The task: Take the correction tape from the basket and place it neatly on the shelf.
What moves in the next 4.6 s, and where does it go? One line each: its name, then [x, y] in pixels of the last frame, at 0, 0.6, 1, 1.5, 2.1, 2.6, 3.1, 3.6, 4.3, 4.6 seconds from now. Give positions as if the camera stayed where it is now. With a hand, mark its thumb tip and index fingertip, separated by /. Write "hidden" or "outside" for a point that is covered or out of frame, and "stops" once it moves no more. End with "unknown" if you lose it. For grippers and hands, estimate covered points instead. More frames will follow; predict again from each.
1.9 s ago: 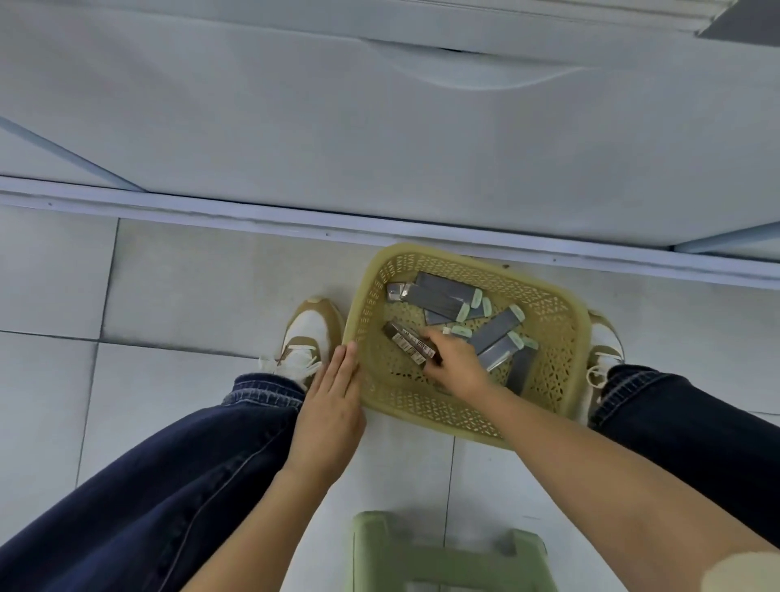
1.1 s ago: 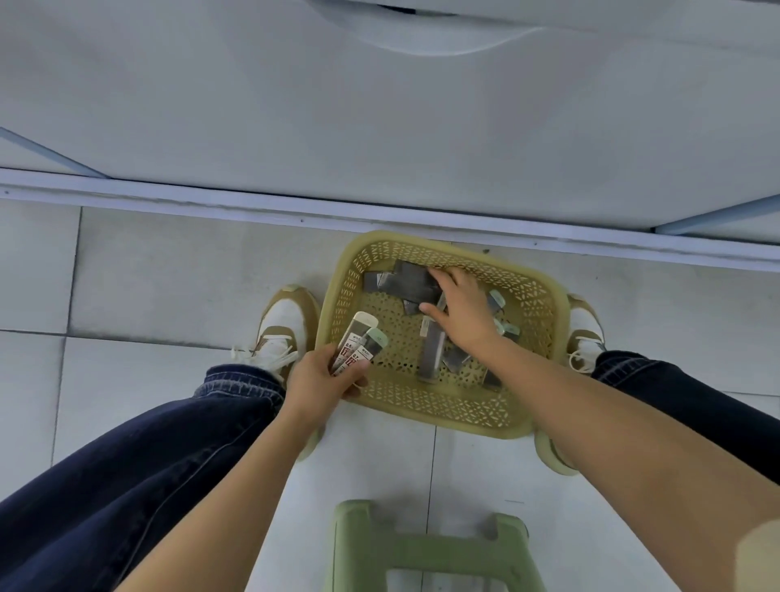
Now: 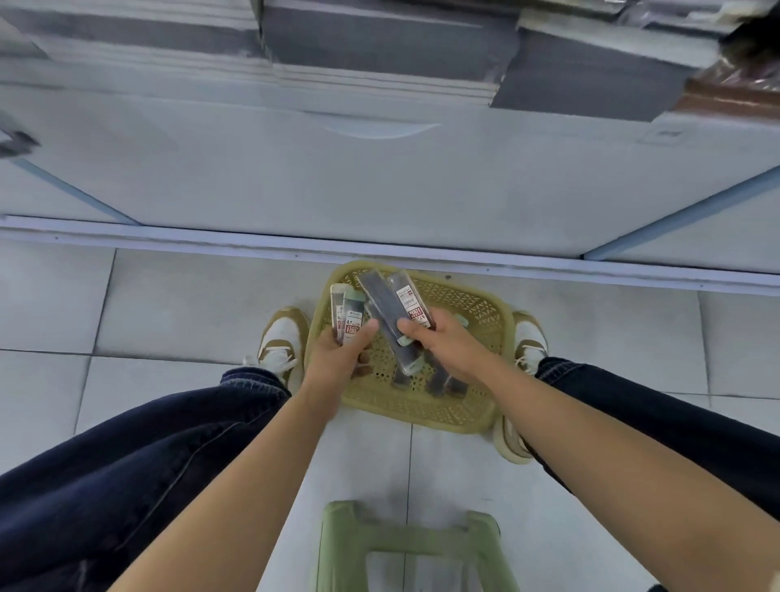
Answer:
slim gray case with white cap: [338, 309] [440, 209] [579, 136] hidden hidden hidden hidden hidden hidden hidden
slim gray case with green cap: [411, 303] [610, 274] outside hidden hidden hidden hidden hidden hidden hidden
slim gray case with green cap: [386, 308] [484, 311] [635, 337] hidden hidden hidden hidden hidden hidden hidden
slim gray case with green cap: [397, 341] [447, 365] [454, 379] [581, 349] [645, 440] hidden [589, 350] [577, 259] hidden hidden
left hand: [375, 320]/[371, 325] [483, 301]/[462, 288] [586, 323]/[538, 266] outside unknown
right hand: [395, 322]/[391, 324] [567, 261]/[542, 238] outside unknown

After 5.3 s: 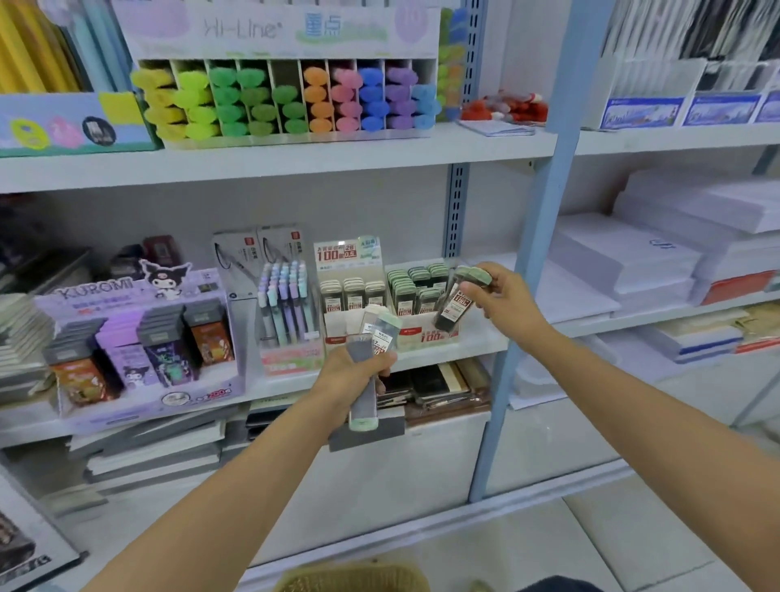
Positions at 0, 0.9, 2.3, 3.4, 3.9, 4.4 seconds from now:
slim gray case with white cap: [374, 320] [375, 303] [375, 316] [385, 285] [375, 283] [376, 292]
slim gray case with green cap: [384, 336] [384, 321] [454, 280] hidden hidden hidden
slim gray case with green cap: [458, 302] [445, 291] [428, 301] hidden hidden hidden
slim gray case with green cap: [362, 382] [361, 362] [346, 363] [309, 364] [325, 353] [321, 351]
left hand: [394, 353]/[385, 359] [391, 337]/[385, 336] [376, 336]/[372, 332] [309, 326]/[339, 342] [318, 329]/[317, 326] [311, 331]/[312, 321]
right hand: [461, 285]/[459, 280] [447, 286]/[444, 270] [461, 266]/[460, 259] [399, 264]/[392, 260] [376, 263]/[372, 253] [372, 275]/[369, 257]

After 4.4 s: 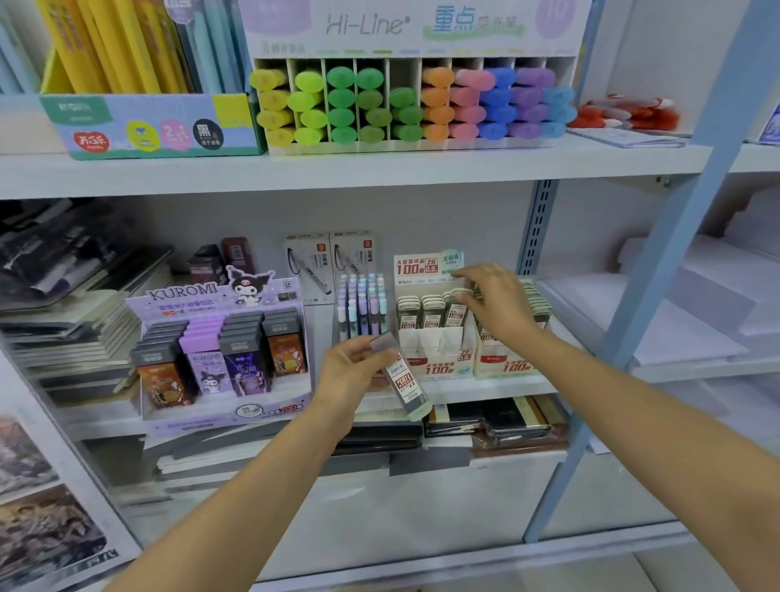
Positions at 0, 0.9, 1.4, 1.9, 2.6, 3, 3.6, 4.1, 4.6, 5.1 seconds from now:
slim gray case with green cap: [401, 376] [530, 336] [529, 321] [516, 323] [513, 327] hidden hidden hidden hidden hidden
left hand: [392, 353]/[393, 342] [468, 362]/[470, 346] [475, 382]/[494, 330] [476, 387]/[493, 331] [399, 477]/[416, 449] outside outside outside outside outside
right hand: [455, 294]/[452, 275] [549, 325]/[538, 322] [539, 310]/[532, 305] [532, 315]/[524, 301] [440, 442]/[428, 428] outside outside outside outside outside

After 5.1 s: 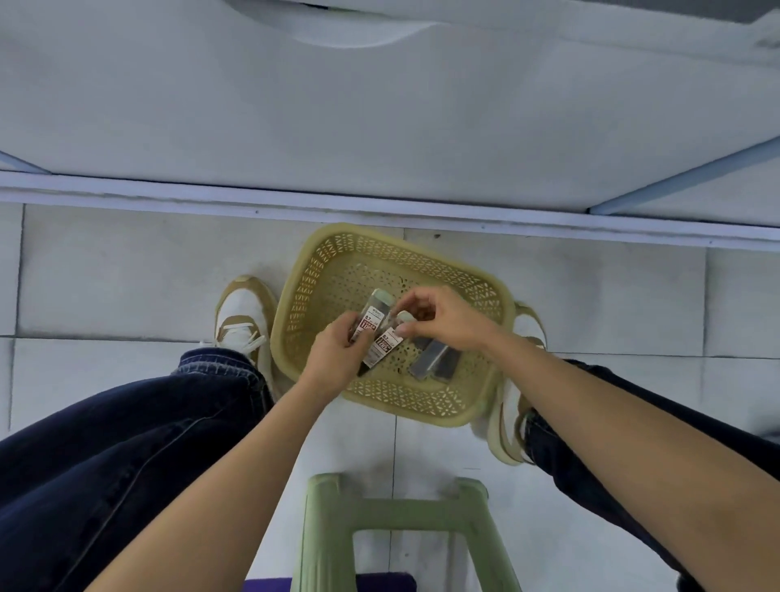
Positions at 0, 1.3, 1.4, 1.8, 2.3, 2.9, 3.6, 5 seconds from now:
slim gray case with green cap: [369, 317] [347, 316] [346, 316] [344, 317] [336, 321] [332, 323] [318, 311] hidden
slim gray case with green cap: [385, 343] [345, 320] [344, 321] [342, 321] [333, 325] [330, 327] hidden hidden
pair of slim gray cases with green caps: [436, 359] [436, 359] [417, 315] [408, 315] [398, 321] [401, 312] [334, 303] outside
slim gray case with green cap: [438, 311] [438, 311] [438, 311] [438, 311] [438, 311] [438, 311] [392, 277] [628, 531]
left hand: [369, 325]/[369, 327] [354, 312]/[354, 309] [353, 314]/[354, 310] [349, 315]/[350, 309] [340, 318]/[341, 312] [337, 321]/[336, 312] [347, 318]/[334, 316] [455, 446]/[419, 468]
right hand: [394, 331]/[390, 315] [429, 279]/[429, 259] [417, 311]/[427, 271] [404, 313]/[417, 279] [393, 317]/[412, 289] [389, 310]/[398, 296] [409, 297]/[407, 263] [543, 389]/[538, 360]

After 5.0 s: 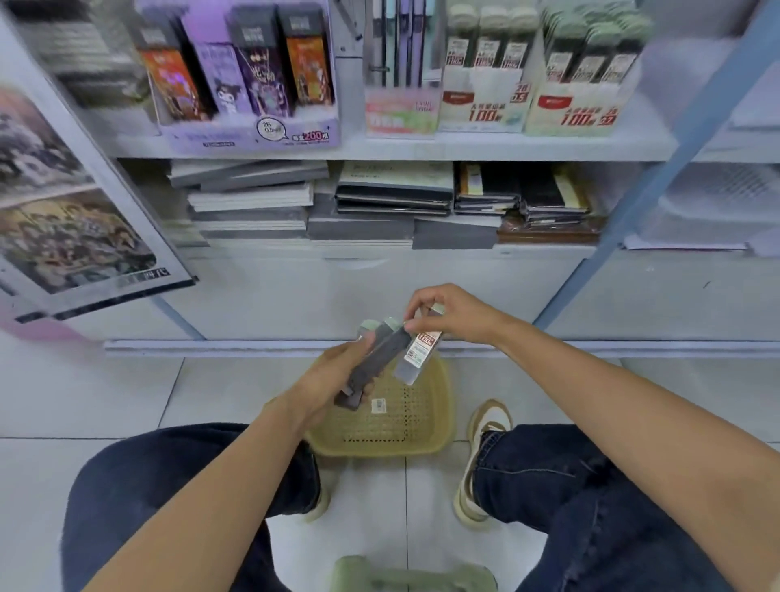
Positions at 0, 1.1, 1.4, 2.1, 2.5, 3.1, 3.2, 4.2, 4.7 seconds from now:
pair of slim gray cases with green caps: [375, 356] [405, 302] [430, 247] [494, 109] [501, 65] [502, 67] [499, 66] [515, 85] [538, 82]
slim gray case with green cap: [420, 348] [438, 319] [454, 283] [584, 119] [645, 21] [612, 41] [608, 40] hidden hidden
left hand: [380, 333]/[380, 367] [441, 330]/[421, 315] [463, 282]/[442, 279] [530, 118]/[512, 131] [529, 88]/[515, 88] [529, 90]/[515, 88] [524, 93]/[512, 89] [527, 92]/[511, 79] [516, 77]/[524, 74]
right hand: [404, 326]/[405, 324] [422, 289]/[436, 293] [462, 212]/[475, 253] [638, 48]/[619, 51] outside outside outside [574, 18]/[580, 17] [587, 40]/[591, 17]

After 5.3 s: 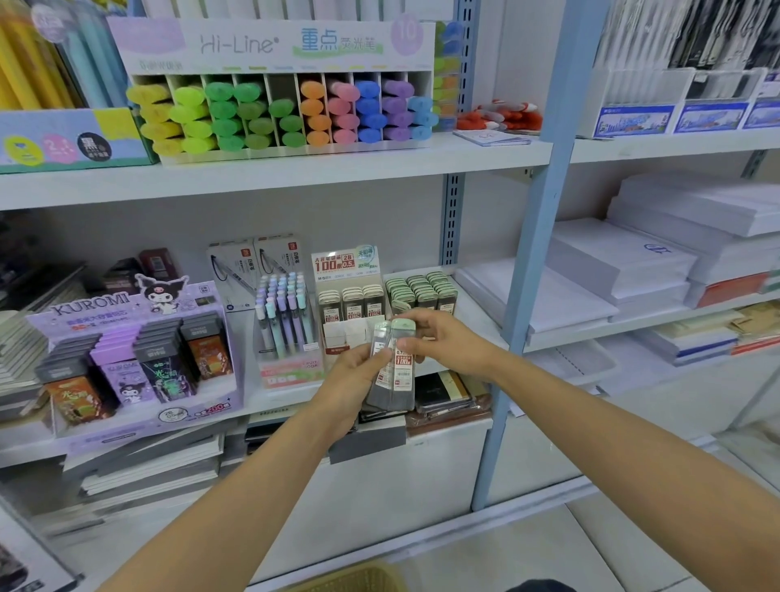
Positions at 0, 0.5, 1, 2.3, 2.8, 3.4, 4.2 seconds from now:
pair of slim gray cases with green caps: [394, 364] [426, 318] [428, 299] [418, 316] [406, 320] stops
purple Kuromi display box: [138, 363] [138, 363] [138, 363] [138, 363] [138, 363] [138, 363] [180, 344]
left hand: [391, 349]/[403, 345] [387, 352]/[389, 328] [401, 373]/[406, 320] [392, 367]/[400, 316] [375, 369]/[379, 316] [292, 392]/[280, 334] [262, 404]/[255, 355]
right hand: [394, 341]/[386, 324] [434, 304]/[429, 288] [434, 284]/[433, 268] [413, 307]/[412, 287] [413, 338]/[417, 289] [338, 357]/[333, 318] [307, 356]/[298, 355]

